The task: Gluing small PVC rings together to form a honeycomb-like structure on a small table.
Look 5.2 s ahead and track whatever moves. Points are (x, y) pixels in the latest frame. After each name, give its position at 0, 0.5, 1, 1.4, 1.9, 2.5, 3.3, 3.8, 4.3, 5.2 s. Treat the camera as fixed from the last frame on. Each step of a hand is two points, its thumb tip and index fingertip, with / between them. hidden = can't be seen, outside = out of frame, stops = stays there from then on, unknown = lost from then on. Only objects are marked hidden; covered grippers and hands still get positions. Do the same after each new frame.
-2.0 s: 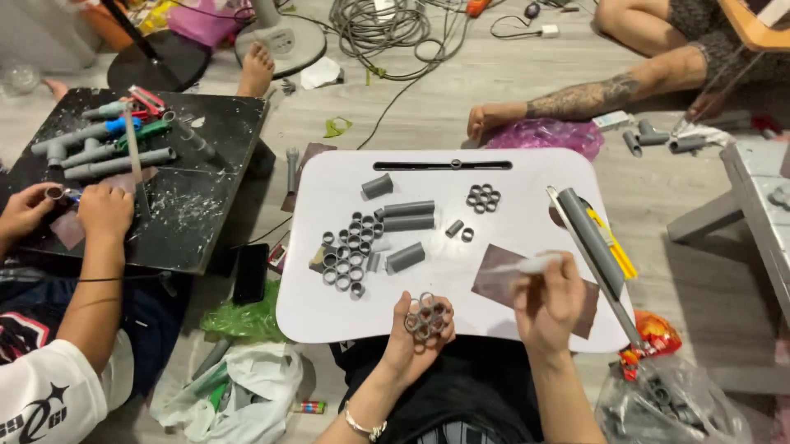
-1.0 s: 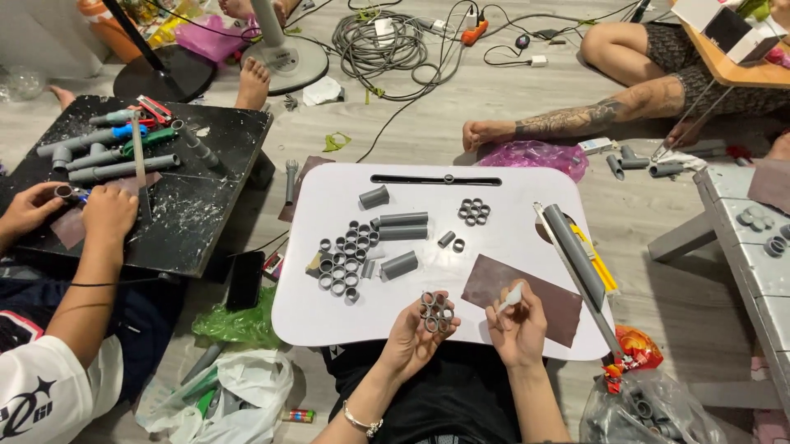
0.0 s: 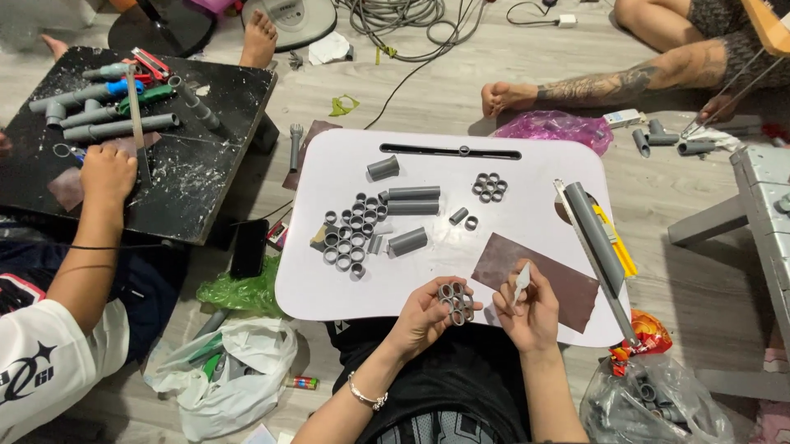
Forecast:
flower-shaped cluster of gray PVC rings: (456, 303) (455, 330) (442, 340) (442, 341) (445, 341) stops
small white glue bottle: (522, 280) (535, 303) (523, 323) (517, 337) (517, 343) (518, 343) (509, 351) (520, 356) (522, 358) (540, 368)
left hand: (446, 305)/(462, 281) (444, 354)/(462, 308) (414, 337)/(468, 334) (416, 341)/(466, 337) (420, 340)/(469, 339) (422, 345)/(470, 336) (432, 343)/(476, 334) stops
right hand: (535, 266)/(526, 272) (554, 288)/(538, 298) (536, 317)/(537, 310) (519, 339)/(522, 331) (512, 341)/(517, 336) (526, 347)/(522, 331) (506, 355)/(507, 338) (522, 346)/(522, 346) (524, 357)/(526, 352) (533, 368)/(535, 357)

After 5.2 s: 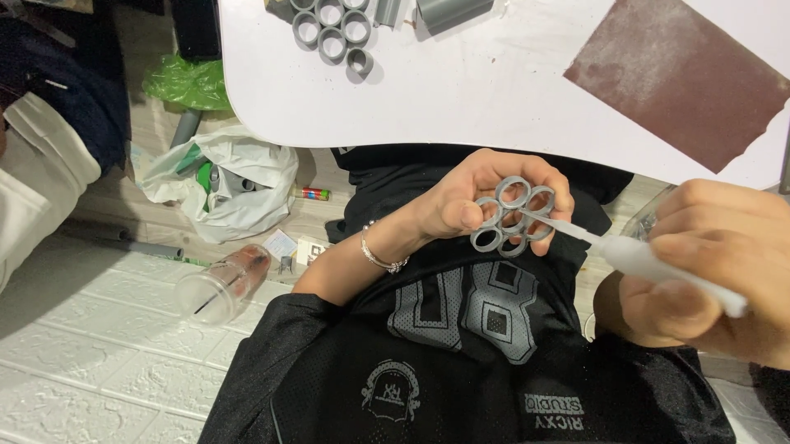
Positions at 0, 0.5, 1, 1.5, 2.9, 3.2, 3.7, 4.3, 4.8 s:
flower-shaped cluster of gray PVC rings: (512, 217) (500, 201) (507, 196) (509, 198) (478, 89) (482, 80) stops
small white glue bottle: (654, 266) (753, 166) (684, 221) (669, 219) outside outside outside outside outside
left hand: (477, 228)/(558, 200) (464, 215)/(541, 177) (489, 225)/(539, 155) (486, 228)/(538, 160) (488, 128)/(497, 49) (490, 119)/(500, 38) (491, 121)/(500, 40) stops
right hand: (636, 259)/(653, 251) outside/(757, 157) (709, 221)/(707, 192) (693, 220)/(703, 194) outside outside outside outside outside

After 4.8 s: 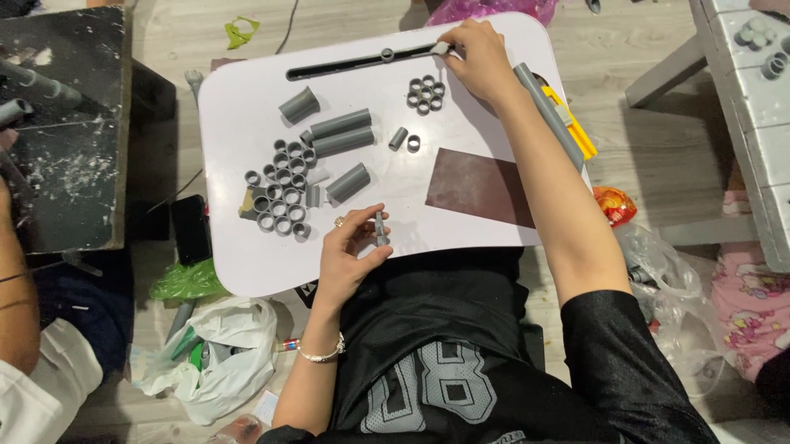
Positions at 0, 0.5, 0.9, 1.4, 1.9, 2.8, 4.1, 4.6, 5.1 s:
flower-shaped cluster of gray PVC rings: (380, 228) (381, 230) (382, 232) (381, 229) (382, 228) (378, 226) (364, 220) stops
small white glue bottle: (441, 48) (449, 12) stops
brown sandpaper sheet: (485, 187) (485, 187) (486, 190) (484, 189) (484, 188) (460, 199) (462, 190) (460, 189) (446, 189)
left hand: (394, 252)/(384, 208) (395, 254)/(386, 209) (398, 253)/(381, 206) (399, 253)/(381, 203) (399, 250)/(382, 203) (380, 235)/(379, 201) (352, 214)/(381, 196) (354, 213)/(380, 192) (357, 212)/(379, 189)
right hand: (447, 59)/(441, 45) (480, 70)/(485, 34) (447, 201)/(457, 172) (443, 200)/(453, 173) (445, 201)/(454, 173) (456, 199)/(454, 191) (454, 189)/(454, 178) (458, 184)/(458, 173) (447, 191)/(448, 176)

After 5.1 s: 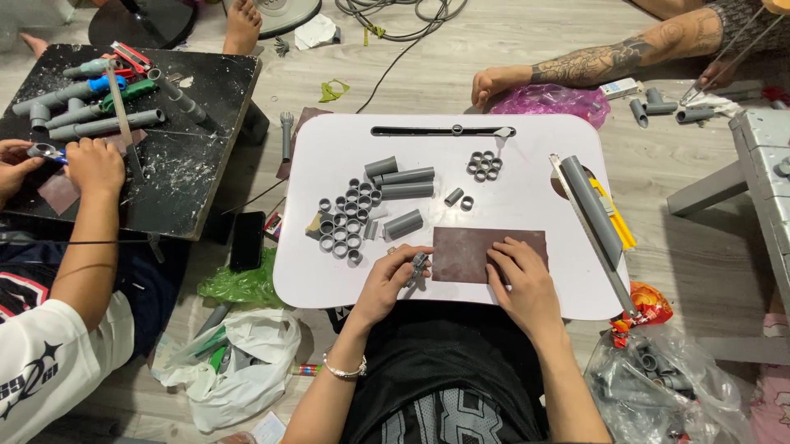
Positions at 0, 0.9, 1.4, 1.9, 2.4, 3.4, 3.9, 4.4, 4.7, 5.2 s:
flower-shaped cluster of gray PVC rings: (417, 270) (415, 275) (412, 273) (424, 274) (426, 269) (438, 272) stops
left hand: (412, 263)/(431, 251) (402, 269)/(435, 256) (393, 266)/(430, 254) (424, 295)/(432, 255) (432, 288)/(430, 244) (441, 298)/(439, 249) stops
right hand: (488, 265)/(490, 252) (422, 290)/(428, 276) (433, 279)/(433, 276) (429, 288)/(433, 266) (422, 293)/(438, 250) (430, 298)/(442, 251) (437, 303)/(444, 256) stops

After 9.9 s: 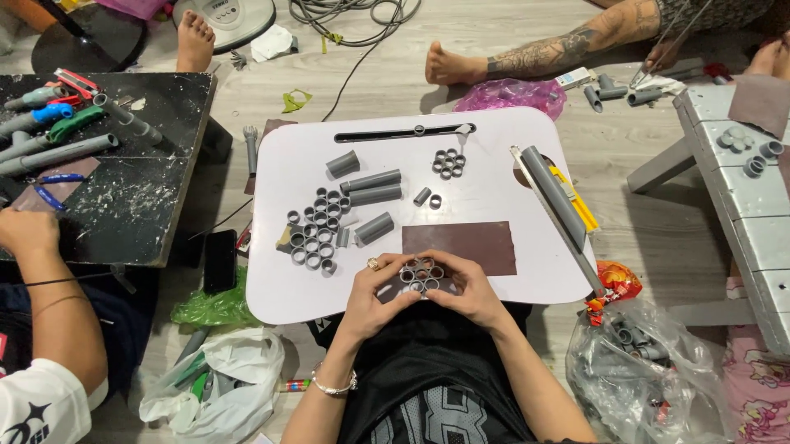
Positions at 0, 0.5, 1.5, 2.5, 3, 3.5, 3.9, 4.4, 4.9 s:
flower-shaped cluster of gray PVC rings: (421, 275) (427, 283) (427, 279) (458, 259) (459, 261) (462, 263) (456, 257) (468, 257) (463, 264)
left hand: (423, 295)/(417, 260) (427, 306)/(420, 267) (431, 307)/(420, 257) (432, 285)/(423, 264) (431, 284)/(427, 266) (434, 288)/(431, 267) (425, 284)/(421, 263) (431, 281)/(430, 261) (432, 287)/(425, 256)
right hand: (423, 296)/(419, 256) (427, 312)/(425, 266) (432, 304)/(432, 254) (458, 274)/(465, 239) (450, 274)/(459, 243) (450, 277)/(452, 245) (443, 273)/(444, 242) (457, 271)/(457, 247) (455, 275)/(452, 245)

